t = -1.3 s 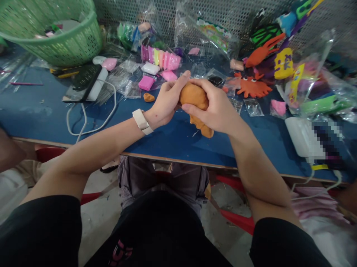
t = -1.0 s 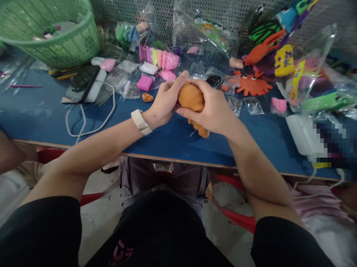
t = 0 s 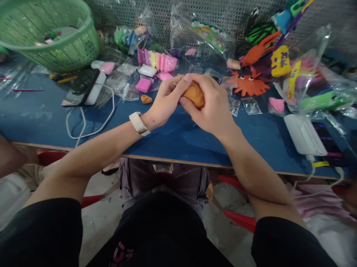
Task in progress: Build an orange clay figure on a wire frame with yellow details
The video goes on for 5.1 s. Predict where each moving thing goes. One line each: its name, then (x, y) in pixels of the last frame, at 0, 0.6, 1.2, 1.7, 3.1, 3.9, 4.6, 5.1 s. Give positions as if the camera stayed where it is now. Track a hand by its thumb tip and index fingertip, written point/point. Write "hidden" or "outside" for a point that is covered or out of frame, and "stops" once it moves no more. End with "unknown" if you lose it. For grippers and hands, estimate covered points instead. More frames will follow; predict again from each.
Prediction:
large orange clay figure: (194, 96) (192, 98) (198, 95) (199, 97) (195, 90) (187, 113) (190, 115) (192, 115)
black smartphone: (80, 88) (80, 88) (80, 88) (80, 88) (80, 88) (92, 82) (92, 88) (89, 88)
left hand: (195, 74)/(187, 91) (197, 68)/(194, 92) (198, 72)/(186, 95) (196, 76)/(186, 96) (158, 67)/(157, 68) (108, 87)/(79, 64) (95, 76)/(92, 75) (86, 84)/(79, 62)
right hand: (177, 101)/(179, 77) (183, 98)/(179, 75) (181, 100)/(184, 74) (182, 100)/(185, 77) (188, 117)/(193, 65) (192, 130)/(181, 92) (192, 134)/(181, 96) (190, 131)/(182, 91)

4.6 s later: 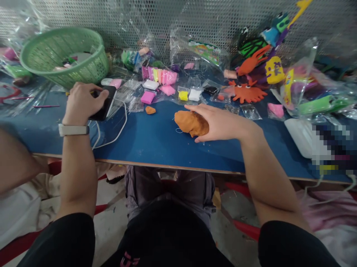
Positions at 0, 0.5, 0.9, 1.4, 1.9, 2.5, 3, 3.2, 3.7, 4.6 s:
left hand: (106, 92)/(102, 91) (98, 99)/(92, 81) (100, 109)/(94, 82) (100, 108)/(95, 82) unknown
right hand: (194, 141)/(182, 106) (193, 139)/(183, 102) (190, 141)/(181, 103) (189, 139)/(183, 103) (190, 138)/(182, 103) (186, 135)/(182, 104) (185, 133)/(181, 104) (186, 135)/(181, 106) (188, 136)/(181, 107) (179, 131)/(177, 112)

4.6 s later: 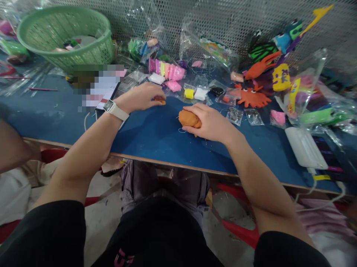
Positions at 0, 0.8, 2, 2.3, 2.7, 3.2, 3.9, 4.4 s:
left hand: (162, 103)/(164, 103) (170, 102)/(173, 100) (199, 253)/(212, 190) unknown
right hand: (182, 128)/(181, 109) (186, 128)/(185, 103) (192, 135)/(186, 103) (192, 134)/(185, 103) (192, 134)/(185, 103) (191, 139)/(184, 104) (188, 135)/(184, 93) (202, 104)/(202, 86)

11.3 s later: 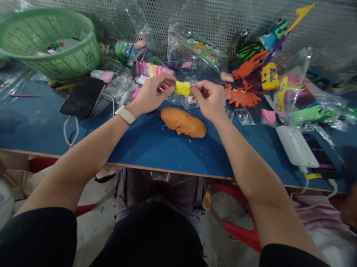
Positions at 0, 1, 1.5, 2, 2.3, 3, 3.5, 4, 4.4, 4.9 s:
yellow clay packet: (183, 88) (176, 85) (175, 84) (174, 85) (174, 86) (175, 87) (177, 90) (188, 88) (188, 89) (183, 89)
left hand: (177, 90)/(178, 83) (179, 88)/(177, 84) (179, 90)/(175, 85) (177, 91)/(174, 87) (176, 91)/(174, 88) (177, 91)/(176, 84) (184, 90)/(178, 95) (184, 89)/(181, 94) (187, 91)/(183, 95) (180, 93)/(179, 95)
right hand: (191, 89)/(188, 93) (194, 82)/(185, 87) (189, 88)/(184, 91) (190, 87)/(183, 91) (186, 89)/(182, 91) (190, 86)/(185, 94) (182, 89)/(182, 99) (179, 91)/(183, 100) (178, 94)/(184, 102) (179, 95)/(183, 103)

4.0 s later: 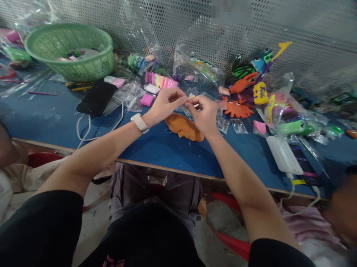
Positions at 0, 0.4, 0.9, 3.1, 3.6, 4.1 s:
yellow clay packet: (191, 97) (191, 98) (186, 98) (191, 85) (191, 85) hidden
right hand: (184, 99)/(186, 107) (183, 101)/(186, 109) (183, 102)/(186, 109) (196, 94)/(193, 93) (198, 95)/(193, 94) (195, 93)/(190, 96)

